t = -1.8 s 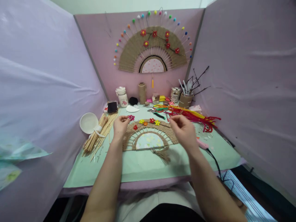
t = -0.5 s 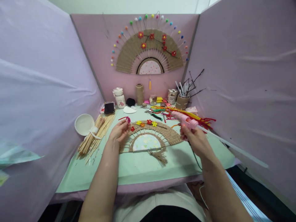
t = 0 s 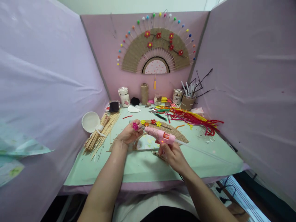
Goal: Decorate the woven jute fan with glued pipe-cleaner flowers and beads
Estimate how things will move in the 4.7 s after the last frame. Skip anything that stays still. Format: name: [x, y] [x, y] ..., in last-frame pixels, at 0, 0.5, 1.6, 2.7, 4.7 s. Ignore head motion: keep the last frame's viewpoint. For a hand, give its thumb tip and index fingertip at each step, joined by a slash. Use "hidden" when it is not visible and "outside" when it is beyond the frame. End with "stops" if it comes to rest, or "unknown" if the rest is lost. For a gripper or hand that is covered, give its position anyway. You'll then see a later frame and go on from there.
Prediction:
magenta pipe-cleaner flower: [136, 126] [137, 128] [135, 117] [137, 123] [137, 123]
pink hot glue gun: [162, 136] [161, 136] [170, 131] [190, 123] [196, 137]
left hand: [141, 126]/[137, 125] [142, 128]/[138, 127] [137, 118]/[131, 118] [135, 123]/[134, 124] [135, 122]/[135, 123]
right hand: [161, 141]/[158, 150] [160, 141]/[158, 149] [168, 135]/[166, 145] [189, 126]/[182, 133] [197, 141]/[197, 132]

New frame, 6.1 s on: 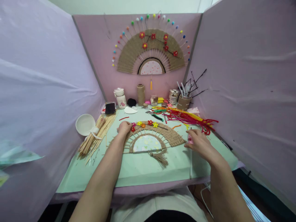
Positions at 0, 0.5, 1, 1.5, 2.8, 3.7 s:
woven jute fan with pale blue center: [147, 136] [147, 136] [147, 136] [147, 138] [142, 120] [140, 92]
magenta pipe-cleaner flower: [133, 125] [133, 124] [133, 125] [132, 125] [124, 110] [123, 67]
pink hot glue gun: [191, 139] [207, 146] stops
left hand: [133, 125]/[132, 127] [124, 124]/[125, 125] unknown
right hand: [187, 143]/[185, 131] [178, 141]/[177, 131] [167, 127]/[169, 128] [166, 127]/[169, 129] [162, 106]/[159, 106] [167, 65]/[167, 71]

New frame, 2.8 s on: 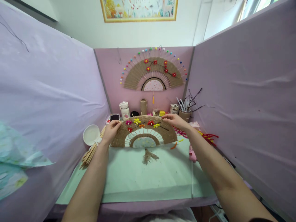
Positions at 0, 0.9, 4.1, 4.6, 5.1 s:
woven jute fan with pale blue center: [144, 132] [143, 107] [122, 107] [132, 112] [138, 122]
magenta pipe-cleaner flower: [128, 122] [131, 87] [94, 92] [109, 98] [121, 108]
left hand: [121, 123]/[121, 124] [119, 122]/[117, 118] [113, 126]/[112, 119] [127, 130]/[124, 124] [136, 136]/[133, 131]
right hand: [163, 120]/[161, 120] [166, 87]/[166, 91] unknown

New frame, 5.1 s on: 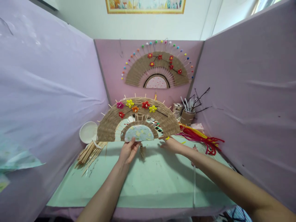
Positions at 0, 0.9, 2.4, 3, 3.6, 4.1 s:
woven jute fan with pale blue center: [139, 121] [140, 125] stops
magenta pipe-cleaner flower: [120, 105] [129, 113] [127, 118] stops
left hand: [135, 136]/[132, 131] [139, 141]/[138, 137] [137, 145]/[136, 141] [132, 143]/[132, 138] [155, 145]/[158, 143] [150, 146]/[156, 142]
right hand: [159, 145]/[159, 142] [157, 113]/[157, 112] [159, 115]/[157, 111] [170, 117]/[169, 115] [167, 109]/[167, 108] [159, 109]/[159, 107]

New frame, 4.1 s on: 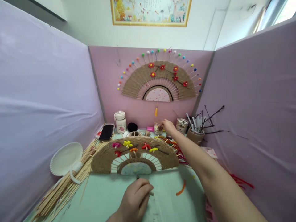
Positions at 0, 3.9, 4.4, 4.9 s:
clear plastic cup of beads: [159, 128] hidden hidden [162, 192]
small yellow packet: hidden [161, 181] [162, 173] [169, 152]
right hand: [160, 125]/[161, 123] [169, 185]/[174, 197] [171, 183]/[174, 190] [182, 158]/[178, 159]

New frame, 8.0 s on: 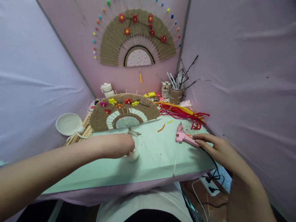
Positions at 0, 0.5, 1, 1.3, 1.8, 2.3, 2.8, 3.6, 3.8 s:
pink hot glue gun: [183, 136] [183, 136] [182, 136] [182, 135] [177, 136] [176, 139] stops
small white pearl beads: hidden hidden hidden [129, 147] [123, 135] [122, 141] [121, 142] [115, 145] [115, 146]
left hand: [126, 152]/[122, 154] [131, 151]/[130, 154] unknown
right hand: [196, 139]/[191, 139] [196, 140]/[191, 139] [192, 140]/[188, 139] [189, 139]/[186, 139] [178, 137]/[176, 137] [129, 140]/[126, 140] [129, 142]/[128, 146] [128, 141]/[127, 145] [124, 143]/[121, 143]

